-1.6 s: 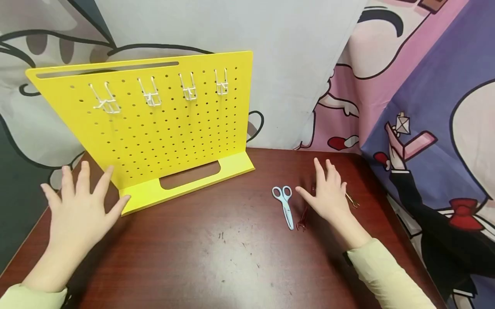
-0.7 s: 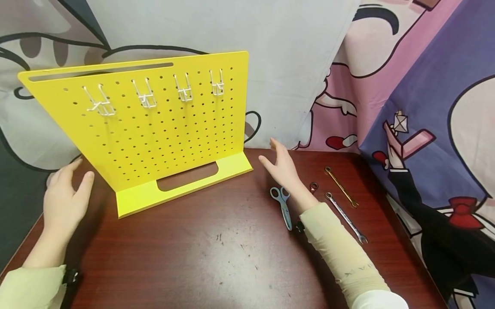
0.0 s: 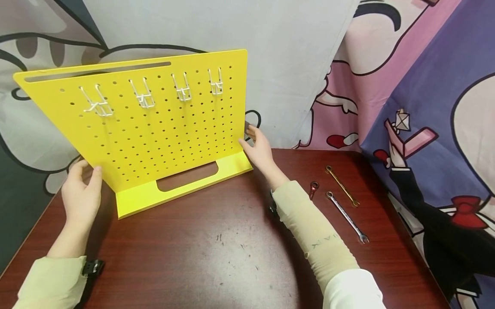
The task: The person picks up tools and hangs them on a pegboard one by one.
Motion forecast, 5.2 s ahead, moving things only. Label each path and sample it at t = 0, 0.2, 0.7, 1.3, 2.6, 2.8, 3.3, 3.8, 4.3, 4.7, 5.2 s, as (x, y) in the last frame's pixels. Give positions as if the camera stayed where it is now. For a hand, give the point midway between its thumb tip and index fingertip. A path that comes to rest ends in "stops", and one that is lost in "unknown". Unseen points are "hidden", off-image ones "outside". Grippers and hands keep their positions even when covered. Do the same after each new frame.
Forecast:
yellow pegboard: (166, 128) (165, 128) (165, 128) (175, 129) (224, 124) (225, 123) (238, 124) stops
left hand: (91, 163) (92, 162) (91, 163) (99, 158) (154, 137) (154, 137) (169, 136) (168, 137) (145, 107) (130, 66) (162, 54)
right hand: (243, 131) (240, 130) (240, 129) (251, 134) (289, 139) (289, 139) (302, 142) stops

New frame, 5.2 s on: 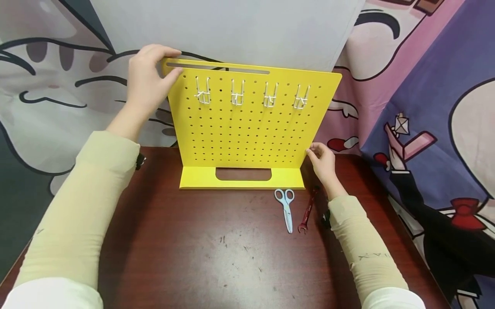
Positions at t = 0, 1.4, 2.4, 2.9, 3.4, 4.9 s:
left hand: (179, 57) (189, 63) stops
right hand: (309, 148) (330, 156) (342, 179) (340, 183) (340, 183) (339, 177)

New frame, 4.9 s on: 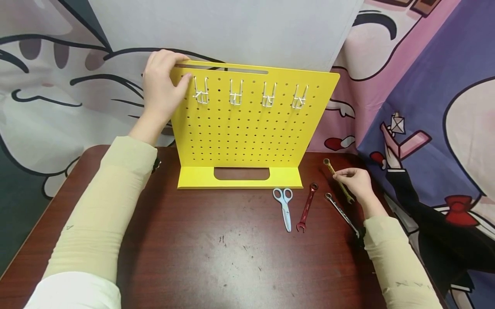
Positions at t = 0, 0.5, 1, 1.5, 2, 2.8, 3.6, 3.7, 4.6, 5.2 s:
gold wrench: (339, 181) (333, 170) (326, 158) (312, 145) (304, 133) (299, 130) (292, 125) (292, 124) stops
right hand: (336, 176) (332, 162) (323, 151) (311, 139) (306, 127) (301, 124) (294, 119) (293, 119) (300, 136) (313, 165)

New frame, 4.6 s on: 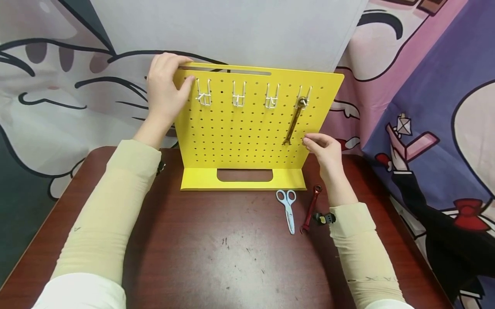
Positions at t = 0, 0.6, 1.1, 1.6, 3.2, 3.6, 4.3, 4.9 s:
silver wrench: (347, 217) (347, 217) (347, 217) (347, 217) (350, 221) (351, 221) (344, 213) (317, 189)
right hand: (304, 137) (317, 167) (330, 184) (341, 200) (343, 213) (343, 214) (339, 204) (314, 181)

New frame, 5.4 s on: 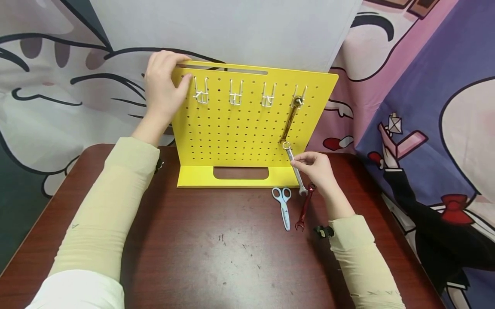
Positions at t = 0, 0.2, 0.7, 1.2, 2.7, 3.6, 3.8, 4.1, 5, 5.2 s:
silver wrench: (295, 168) (292, 163) (284, 150) (276, 137) (265, 126) (262, 120) stops
right hand: (293, 162) (289, 156) (283, 142) (275, 129) (265, 116) (265, 125) (265, 133) (272, 148) (287, 183) (288, 188)

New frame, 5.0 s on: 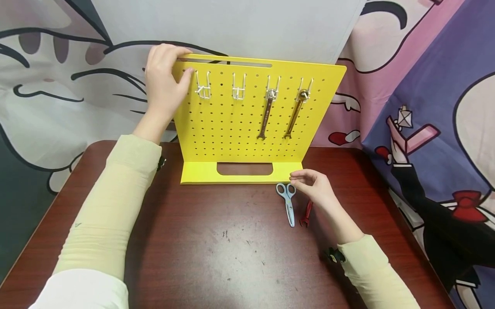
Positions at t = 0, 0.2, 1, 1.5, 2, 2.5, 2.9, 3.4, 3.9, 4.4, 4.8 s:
right hand: (291, 180) (292, 185) (291, 200) (292, 205) (291, 207) (290, 209) (291, 210) (292, 210) (291, 211) (291, 209) (290, 207)

